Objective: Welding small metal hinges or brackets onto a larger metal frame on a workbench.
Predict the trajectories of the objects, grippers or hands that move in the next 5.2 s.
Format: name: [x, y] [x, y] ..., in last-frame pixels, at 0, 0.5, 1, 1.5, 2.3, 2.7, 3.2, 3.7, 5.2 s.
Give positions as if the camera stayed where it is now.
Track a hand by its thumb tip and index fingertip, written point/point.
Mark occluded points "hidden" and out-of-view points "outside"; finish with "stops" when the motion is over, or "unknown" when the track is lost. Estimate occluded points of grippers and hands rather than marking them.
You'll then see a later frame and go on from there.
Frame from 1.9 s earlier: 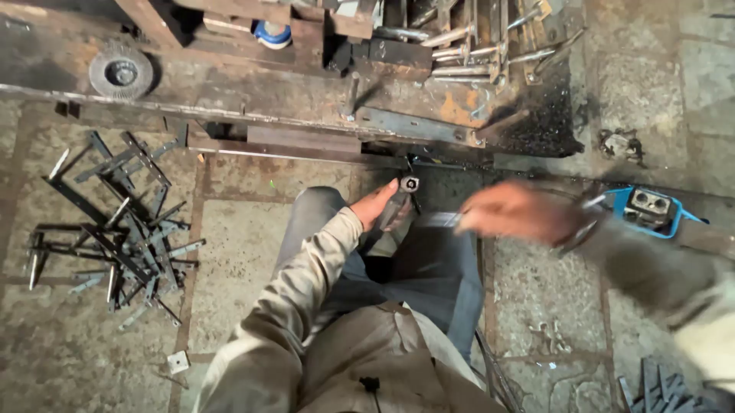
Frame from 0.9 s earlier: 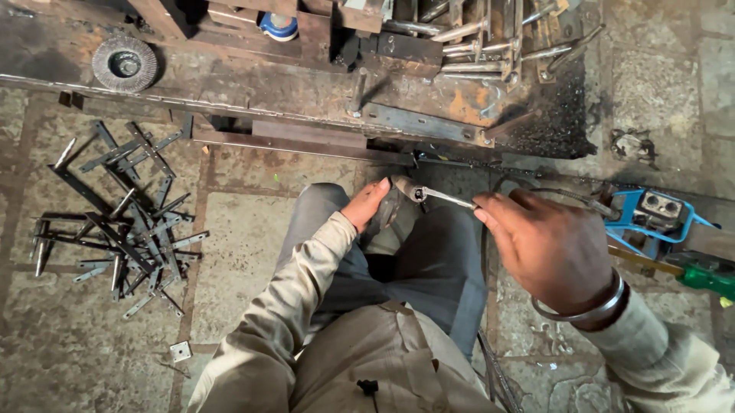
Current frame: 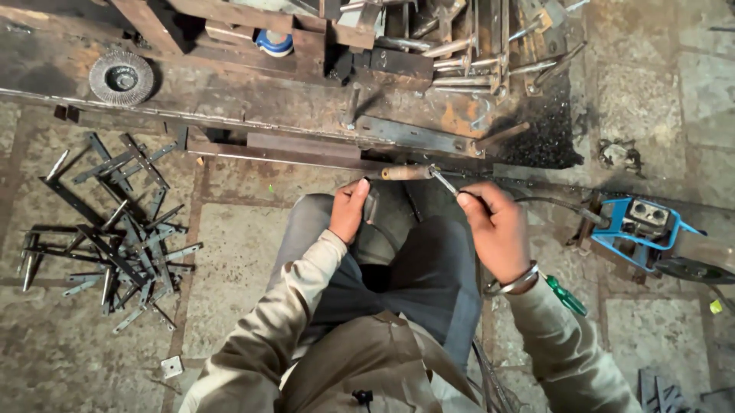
MIG welding torch: [374, 192] [386, 202] [382, 203] [377, 193] [372, 198] [373, 200] [374, 200] [372, 216] [369, 214]
long screwdriver with green handle and yellow shaft: [511, 244] [521, 241] [576, 277] [522, 263] [537, 254] [575, 269] [523, 252] [552, 279] [543, 263]
left hand: [365, 183]/[369, 199] [379, 193]/[382, 208] [375, 192]/[374, 208] [367, 185]/[371, 205] [358, 181]/[374, 190] [362, 185]/[374, 203] [362, 186]/[374, 201] [363, 194]/[376, 208] [356, 189]/[379, 205]
right hand: [462, 199]/[464, 199] [486, 221]/[487, 210] [479, 239]/[487, 230] [468, 209]/[474, 210] [492, 230]/[493, 215] [465, 228]/[474, 221] [480, 208]/[487, 201] [466, 250]/[474, 239] [459, 236]/[464, 223]

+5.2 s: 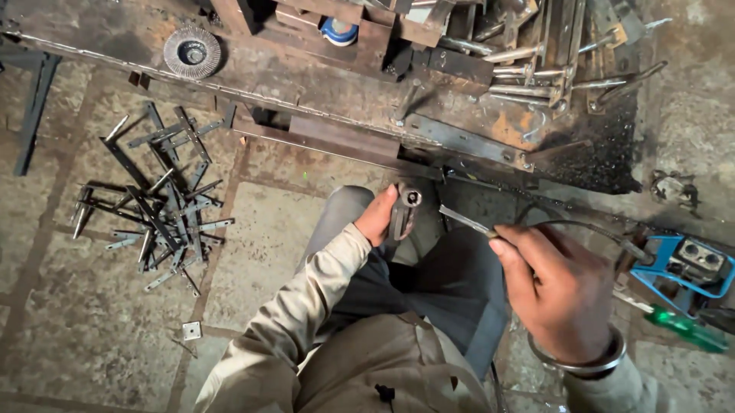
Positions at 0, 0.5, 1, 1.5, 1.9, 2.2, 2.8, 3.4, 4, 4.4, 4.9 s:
MIG welding torch: [401, 211] [410, 212] [387, 198] [397, 217] [405, 207] [409, 211] [381, 182] [550, 188] [562, 191] [563, 189] [507, 166]
long screwdriver with green handle and yellow shaft: [583, 278] [637, 278] [452, 252] [535, 253] [595, 261] [603, 242] [618, 238] outside [586, 253] [552, 255] [614, 246]
left hand: [391, 185]/[411, 203] [405, 198]/[410, 214] [375, 177]/[399, 194] [390, 192]/[405, 210] [397, 196]/[406, 214] [400, 200]/[404, 215] [381, 202]/[379, 191] [552, 213]/[523, 180] [555, 219]/[541, 190] [553, 216]/[541, 188] [513, 192]/[491, 155]
right hand: [495, 240]/[502, 228] [503, 245]/[516, 242] [413, 231]/[419, 235] [465, 230]/[476, 218] [495, 225]/[499, 227] [488, 244]/[510, 237] [640, 201]/[610, 205] outside [564, 280]/[565, 280] [531, 286]/[527, 281] [568, 266]/[572, 261]

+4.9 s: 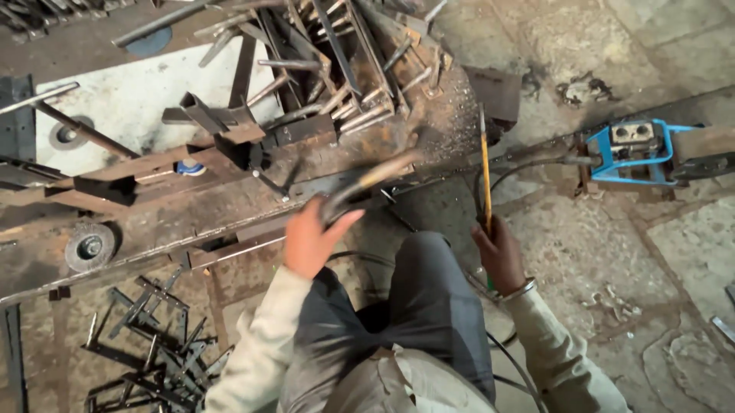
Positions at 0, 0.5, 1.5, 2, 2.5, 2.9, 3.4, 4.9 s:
MIG welding torch: [345, 197] [201, 334] [240, 271] [433, 222] [347, 275] [563, 208] [507, 234] [423, 220]
long screwdriver with green handle and yellow shaft: [487, 195] [260, 262] [159, 209] stops
left hand: [358, 214]/[331, 195] [192, 327]/[211, 313] [237, 278]/[245, 268] [308, 270]/[312, 261] [315, 249]/[326, 270] [302, 272]/[317, 272] [259, 250]/[268, 265] [255, 178]/[247, 186]
right hand: [474, 229]/[479, 221] [315, 261]/[306, 247] [277, 307]/[273, 272] [411, 242]/[407, 229] [368, 298]/[370, 267] [515, 226]/[517, 222] [503, 255]/[509, 245] [426, 236]/[432, 230]

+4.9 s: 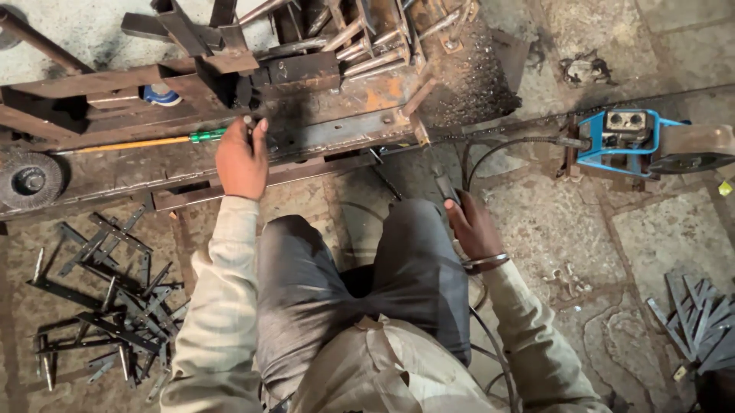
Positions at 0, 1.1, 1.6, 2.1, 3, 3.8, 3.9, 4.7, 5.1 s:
MIG welding torch: [446, 186] [424, 183] [438, 187] [428, 183] [436, 183] stops
right hand: [449, 203]/[452, 197] [428, 203]/[442, 196] [426, 201]/[443, 193] [430, 200]/[442, 193] [434, 199]/[445, 201] stops

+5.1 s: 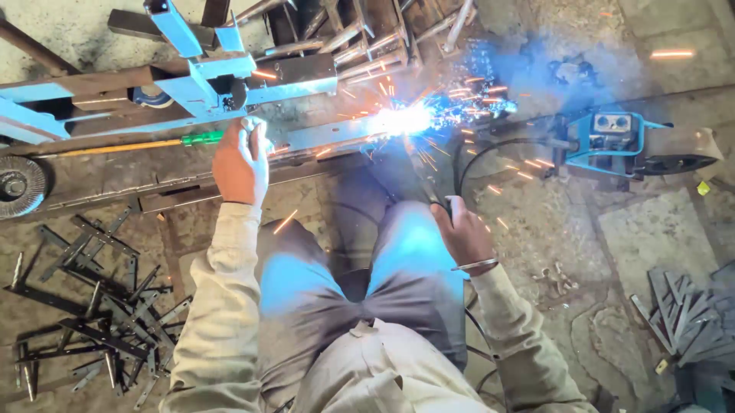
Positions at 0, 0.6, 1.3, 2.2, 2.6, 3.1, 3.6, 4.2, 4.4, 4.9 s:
MIG welding torch: [434, 189] [431, 185] [435, 193] [317, 194] [292, 228] [252, 250] [332, 231] [343, 225] [343, 222] [515, 208]
left hand: [259, 127]/[260, 126] [261, 125]/[255, 129] [264, 124]/[251, 130] [290, 213]/[276, 206] [309, 221]/[301, 215] [317, 236]/[321, 230] [187, 146]/[177, 143] [251, 214]/[243, 201] [251, 203]/[242, 190] [244, 127]/[230, 126]
right hand: [436, 206]/[447, 201] [436, 204]/[448, 203] [438, 213]/[450, 205] [387, 173]/[374, 179] [365, 206]/[353, 235] [327, 230]/[323, 229] [386, 234]/[371, 228] [394, 233]/[381, 222] [393, 233]/[376, 231] [512, 201]/[501, 175]

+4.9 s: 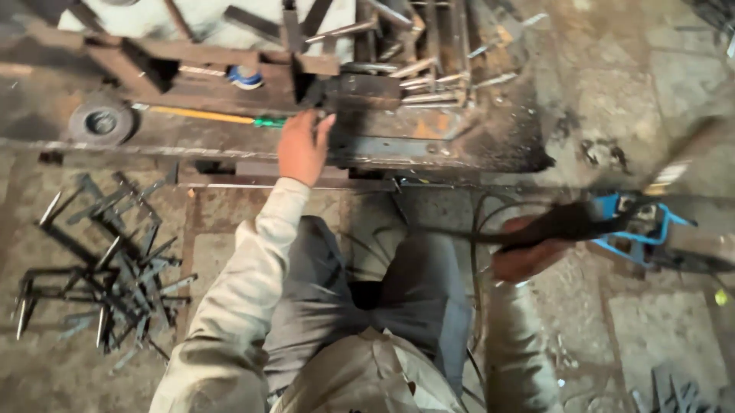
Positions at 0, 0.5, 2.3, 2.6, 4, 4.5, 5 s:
MIG welding torch: [586, 218] [514, 254] [507, 244] stops
flat metal bracket with two pins: [386, 147] [389, 142] [184, 269] hidden hidden hidden hidden
left hand: [332, 119]/[319, 117] [342, 112]/[330, 117] [147, 265]/[146, 274] [72, 317]/[61, 329] [204, 208]/[184, 206] [209, 196]/[194, 186] [432, 324]/[432, 273]
right hand: [559, 234]/[548, 211] [499, 280]/[513, 266] unknown

